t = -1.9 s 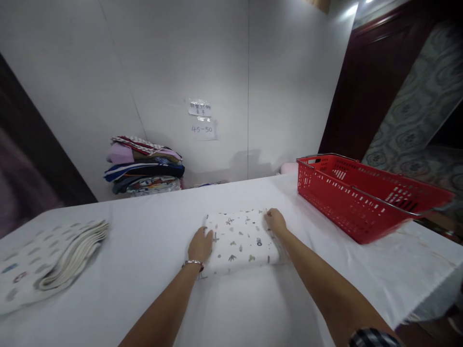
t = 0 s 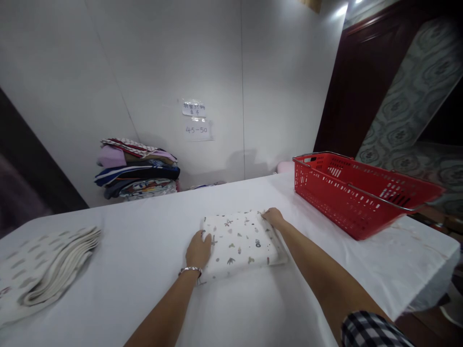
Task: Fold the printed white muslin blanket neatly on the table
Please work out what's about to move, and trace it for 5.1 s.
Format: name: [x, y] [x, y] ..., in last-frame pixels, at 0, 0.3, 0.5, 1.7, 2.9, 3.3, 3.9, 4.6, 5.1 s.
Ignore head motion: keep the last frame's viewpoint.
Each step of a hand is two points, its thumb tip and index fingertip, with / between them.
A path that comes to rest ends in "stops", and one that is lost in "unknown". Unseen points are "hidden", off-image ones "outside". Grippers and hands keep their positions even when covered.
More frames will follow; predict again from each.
left hand: [209, 234]/[204, 231] [209, 234]/[203, 231] [209, 234]/[203, 231] [208, 234]/[203, 231] [212, 218]/[201, 219] [205, 222]/[203, 224] [231, 231]/[224, 221] unknown
right hand: [263, 216]/[265, 217] [263, 216]/[262, 216] [258, 223]/[256, 223] [258, 220]/[255, 221] [260, 210]/[260, 207] [258, 209]/[258, 207] [259, 208]/[260, 205] [245, 221]/[251, 210] [246, 219]/[254, 210]

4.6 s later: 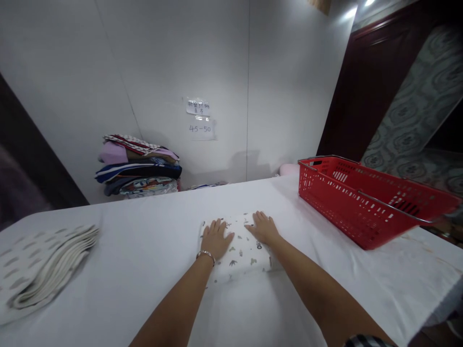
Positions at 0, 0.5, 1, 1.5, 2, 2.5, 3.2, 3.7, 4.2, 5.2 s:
folded white muslin blanket with small animal and plant prints: [238, 245] [238, 245] [238, 244] [237, 245] [238, 242] [237, 247] [206, 306] [206, 304] stops
right hand: [248, 224]/[254, 213] [249, 222]/[257, 213] [232, 229]/[234, 218] [242, 230]/[246, 217] [255, 227]/[260, 215] [272, 248]/[273, 235] [256, 249]/[252, 247] [243, 240]/[244, 240] [245, 238]/[245, 240] [243, 236]/[243, 238]

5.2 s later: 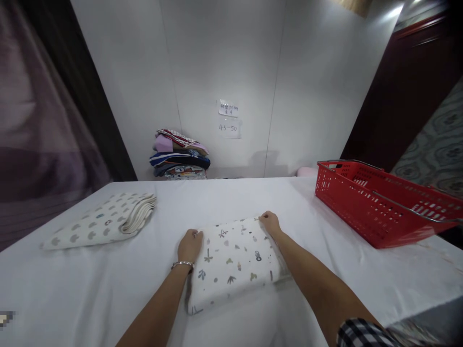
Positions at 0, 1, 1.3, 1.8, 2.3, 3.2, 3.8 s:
left hand: [200, 232]/[197, 232] [214, 226]/[214, 229] [226, 227]/[226, 227] [224, 223]/[223, 226] [235, 226]/[236, 220] unknown
right hand: [261, 217]/[261, 219] [258, 217]/[257, 218] [256, 217]/[253, 218] [249, 220]/[248, 221] [248, 219]/[248, 222] [252, 235]/[256, 222] [260, 218]/[261, 219]

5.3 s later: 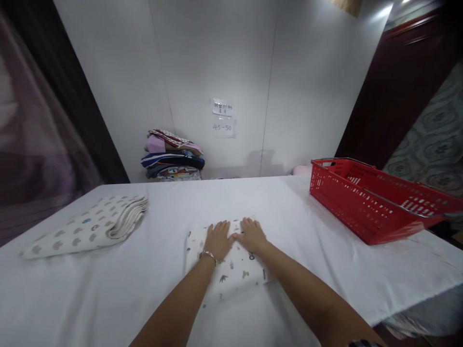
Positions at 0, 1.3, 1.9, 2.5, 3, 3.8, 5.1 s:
folded white muslin blanket with small animal and plant prints: [228, 257] [229, 257] [228, 260] [225, 255] [213, 256] [210, 246] [211, 249]
left hand: [233, 234]/[230, 223] [202, 244]/[197, 234] [194, 249]/[183, 246] [193, 241]/[187, 239] [172, 241]/[162, 238] [187, 222]/[184, 218] [199, 284]/[205, 278]
right hand: [233, 235]/[238, 222] [256, 237]/[257, 226] [271, 274]/[274, 254] [269, 280]/[275, 253] [259, 261]/[255, 252] [240, 256]/[244, 241] [248, 271]/[240, 265]

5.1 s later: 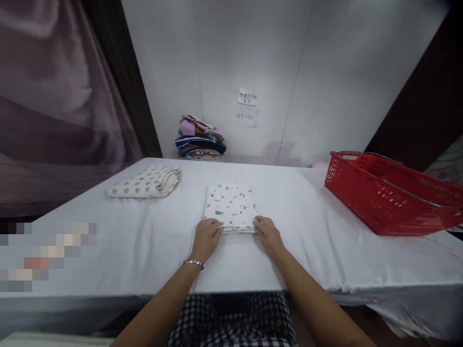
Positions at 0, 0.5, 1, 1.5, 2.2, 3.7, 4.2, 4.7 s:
left hand: [221, 228]/[224, 226] [227, 233]/[227, 227] [225, 230]/[227, 228] [226, 230]/[228, 228] [253, 227]/[252, 226] [258, 231]/[260, 227] [254, 223]/[256, 222] [259, 226]/[260, 226]
right hand: [258, 228]/[252, 224] [262, 229]/[254, 224] [261, 229]/[254, 223] [261, 227]/[254, 223] [265, 228]/[262, 226] [263, 225]/[264, 229] stops

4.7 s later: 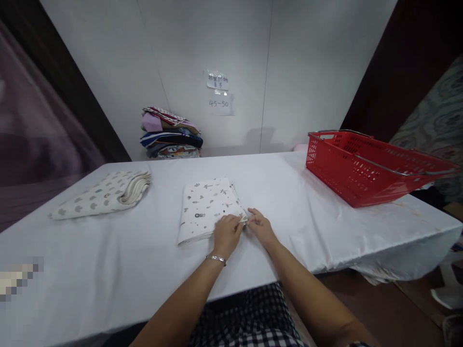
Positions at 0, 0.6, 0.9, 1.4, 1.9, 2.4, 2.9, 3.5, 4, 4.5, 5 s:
left hand: [242, 223]/[243, 222] [235, 209]/[235, 208] [237, 210]/[237, 209] [240, 213]/[241, 211] [242, 218]/[243, 217] [235, 210]/[237, 206] [232, 211]/[236, 207] [238, 219]/[241, 216] [242, 227]/[245, 218] [226, 209]/[230, 201] [232, 219]/[237, 212]
right hand: [247, 222]/[248, 225] [251, 217]/[249, 220] [245, 221]/[246, 224] [247, 218]/[248, 221] [249, 216]/[250, 216] [250, 215]/[250, 215] [237, 222]/[243, 223] [245, 219]/[250, 214] [249, 220]/[252, 215] [237, 226]/[244, 229] [245, 219]/[249, 220]

